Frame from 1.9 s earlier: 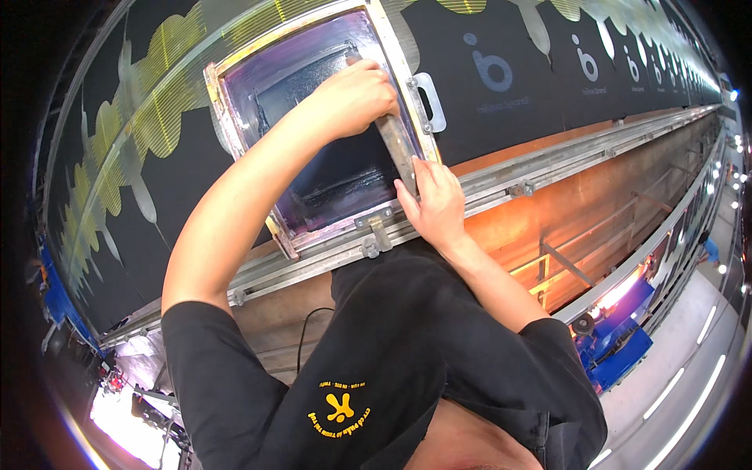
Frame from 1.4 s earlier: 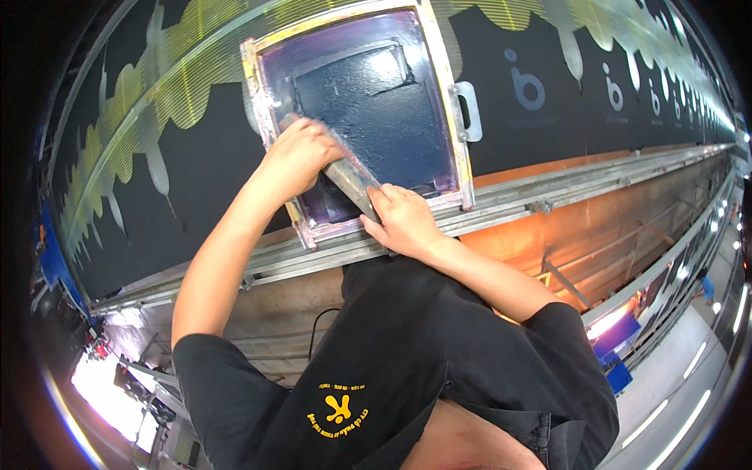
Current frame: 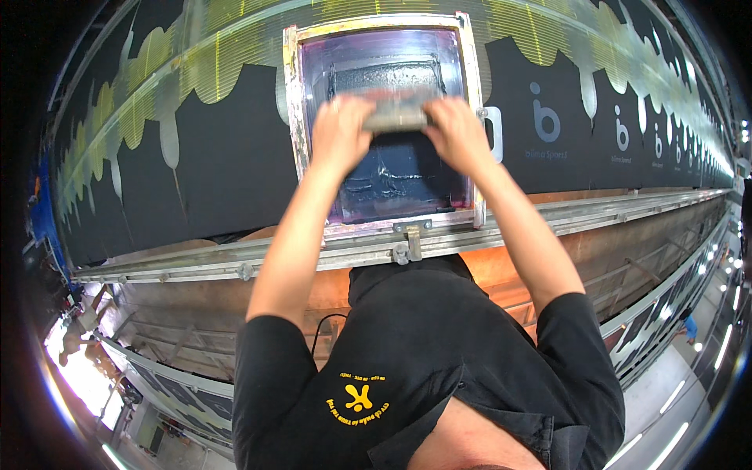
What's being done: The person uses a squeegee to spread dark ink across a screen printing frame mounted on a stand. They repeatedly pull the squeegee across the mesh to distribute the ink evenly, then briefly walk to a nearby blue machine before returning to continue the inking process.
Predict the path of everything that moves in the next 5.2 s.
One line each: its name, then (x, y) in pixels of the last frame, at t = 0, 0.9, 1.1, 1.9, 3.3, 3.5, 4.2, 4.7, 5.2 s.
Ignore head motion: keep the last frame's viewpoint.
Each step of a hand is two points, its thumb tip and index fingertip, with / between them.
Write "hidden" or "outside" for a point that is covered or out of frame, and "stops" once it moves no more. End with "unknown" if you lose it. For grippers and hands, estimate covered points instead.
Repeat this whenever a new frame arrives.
screen printing frame with purple mesh: (385, 123) (385, 123) (385, 123) (395, 125) (365, 126) stops
ink-stained squeegee: (394, 115) (395, 73) (401, 152) (389, 66) (370, 116) (368, 61) (378, 174) (374, 78) (373, 185)
left hand: (364, 131)/(374, 107) (381, 84)/(369, 70) (375, 166)/(377, 150) (359, 74)/(370, 60) (342, 133)/(350, 113) (347, 75)/(348, 63) (350, 186)/(356, 167) (346, 89)/(351, 79) (341, 205)/(361, 177)
right hand: (431, 132)/(428, 111) (413, 80)/(428, 69) (431, 164)/(432, 147) (494, 104)/(493, 103) (454, 115)/(458, 111) (454, 116)/(460, 113) (406, 186)/(404, 170) (465, 112)/(473, 106) (467, 94)/(466, 92)

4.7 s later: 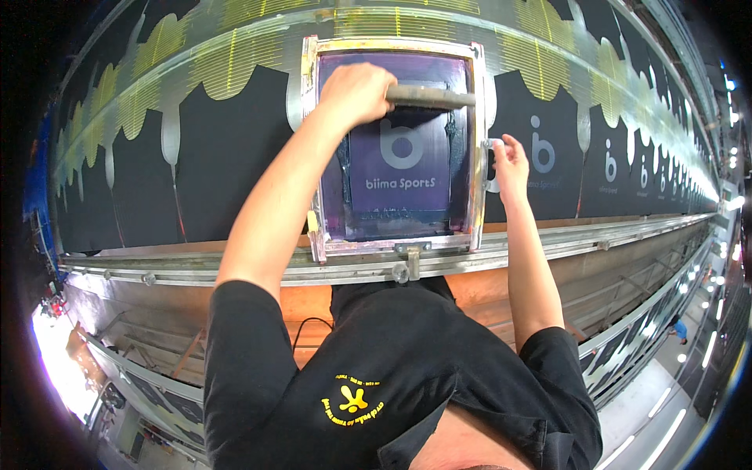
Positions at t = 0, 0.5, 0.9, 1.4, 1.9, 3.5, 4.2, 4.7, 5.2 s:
screen printing frame with purple mesh: (396, 147) (399, 149) (383, 139) (370, 137) (372, 144) (372, 156) (244, 153) (229, 158) (229, 158)
ink-stained squeegee: (414, 96) (402, 211) (390, 216) (383, 184) (387, 83) (377, 223) (239, 206) (240, 101) (242, 191)
left hand: (384, 104)/(389, 94) (364, 230)/(390, 202) (361, 233)/(377, 205) (352, 202)/(364, 178) (365, 89)/(361, 80) (349, 240)/(369, 217) (221, 222)/(228, 201) (221, 111)/(223, 103) (220, 199)/(226, 186)
right hand: (496, 141)/(502, 136) (503, 124)/(500, 121) (486, 121)/(485, 117) (459, 137)/(462, 130) (436, 91)/(452, 78) (474, 123)/(474, 120) (319, 137)/(327, 130) (284, 113)/(304, 99) (259, 199)/(256, 186)

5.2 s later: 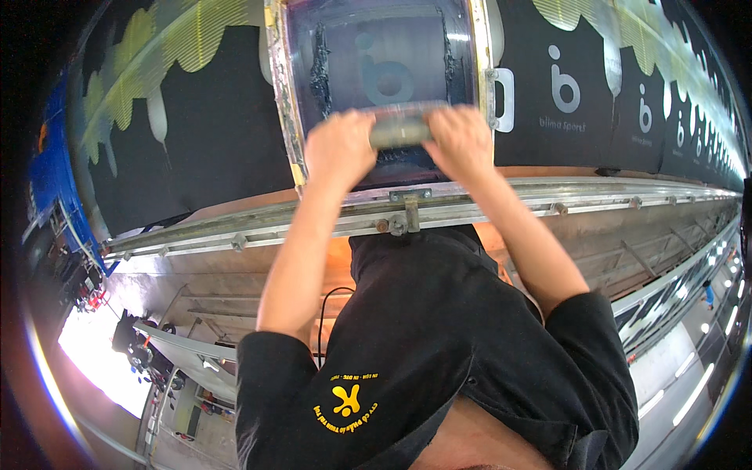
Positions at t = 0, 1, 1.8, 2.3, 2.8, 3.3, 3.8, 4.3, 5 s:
screen printing frame with purple mesh: (385, 80) (390, 85) (222, 129) (215, 129) (193, 145) (193, 145) (212, 133) (178, 157) (153, 161)
ink-stained squeegee: (399, 127) (396, 131) (242, 200) (207, 68) (220, 107) (219, 146) (209, 99) (210, 204) (135, 179)
left hand: (363, 138)/(369, 121) (367, 154)/(387, 121) (227, 216)/(229, 190) (195, 86)/(197, 74) (211, 122)/(209, 115) (210, 162)/(207, 153) (199, 119)/(201, 99) (202, 219)/(199, 198) (131, 189)/(131, 178)
right hand: (425, 137)/(429, 120) (510, 58)/(507, 58) (309, 86)/(317, 78) (304, 85)/(321, 74) (230, 115)/(235, 99) (270, 120)/(288, 109) (298, 76)/(314, 75) (255, 75)/(272, 68) (184, 137)/(194, 128)

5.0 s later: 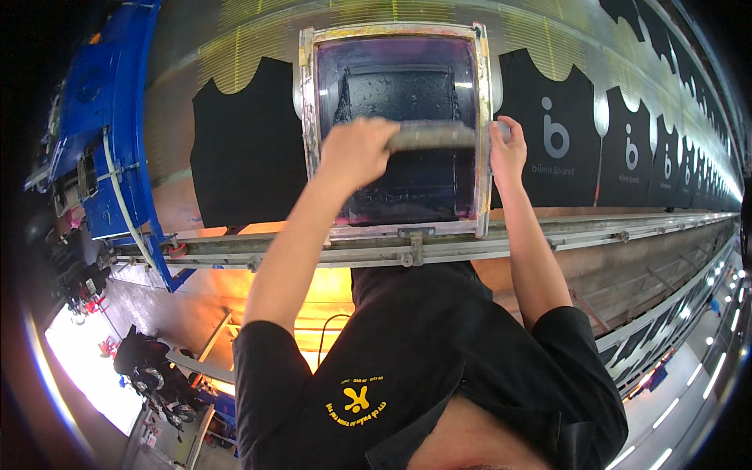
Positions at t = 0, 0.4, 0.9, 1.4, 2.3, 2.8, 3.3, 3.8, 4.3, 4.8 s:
screen printing frame with purple mesh: (397, 129) (400, 129) (400, 129) (401, 132) (343, 138) (258, 147) (253, 153) (253, 153) (253, 153) (246, 148)
ink-stained squeegee: (414, 136) (413, 64) (412, 191) (416, 82) (355, 213) (251, 208) (246, 90) (253, 187) (241, 131) (249, 186)
left hand: (386, 149)/(393, 132) (392, 73)/(383, 62) (390, 191)/(392, 181) (388, 97)/(388, 87) (327, 231)/(339, 204) (232, 222)/(239, 200) (231, 103)/(230, 94) (236, 196)/(242, 182) (228, 149)/(227, 136) (238, 201)/(235, 178)
right hand: (492, 124)/(498, 120) (462, 74)/(480, 63) (427, 199)/(435, 183) (505, 125)/(509, 123) (456, 104)/(456, 99) (334, 127)/(343, 119) (308, 106)/(328, 95) (269, 194)/(266, 182) (336, 130)/(349, 125) (323, 121)/(331, 123)

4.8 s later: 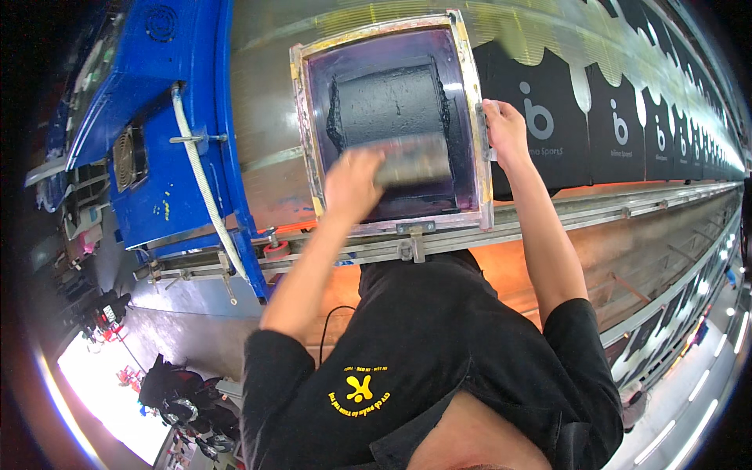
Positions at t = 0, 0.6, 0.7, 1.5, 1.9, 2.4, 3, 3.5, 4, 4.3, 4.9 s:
screen printing frame with purple mesh: (391, 123) (450, 124) (456, 121) (235, 318) (221, 348) (196, 361) (177, 351) (178, 348) (192, 358) (185, 345) (161, 329)
ink-stained squeegee: (397, 162) (362, 142) (356, 133) (192, 385) (202, 410) (176, 411) (146, 390) (150, 389) (173, 399) (166, 387) (139, 370)
left hand: (377, 180)/(381, 154) (332, 146)/(340, 140) (312, 137)/(342, 136) (176, 398)/(180, 375) (193, 423)/(193, 406) (163, 412)/(169, 401) (139, 380)/(148, 372) (141, 388)/(148, 377) (162, 407)/(169, 397) (157, 396)/(163, 387) (130, 377)/(134, 367)
right hand: (484, 103)/(481, 108) (570, 128)/(564, 122) (582, 147)/(574, 139) outside outside (56, 159)/(52, 147) (98, 58)/(96, 49) (77, 80)/(88, 58) unknown

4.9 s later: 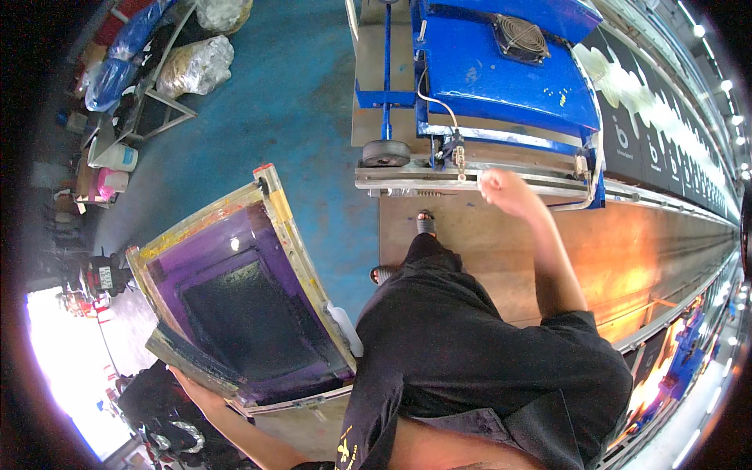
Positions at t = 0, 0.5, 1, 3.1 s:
screen printing frame with purple mesh: (249, 303) (244, 305) (274, 289) (298, 299)
ink-stained squeegee: (194, 360) (197, 360) (218, 353) (239, 370)
left hand: (168, 368)/(177, 352) (184, 336)/(194, 319) (208, 318)/(218, 303) (206, 370)/(223, 364)
right hand: (475, 180)/(483, 185) (390, 216)/(390, 211) (498, 28)/(499, 23) (565, 20)/(558, 21)

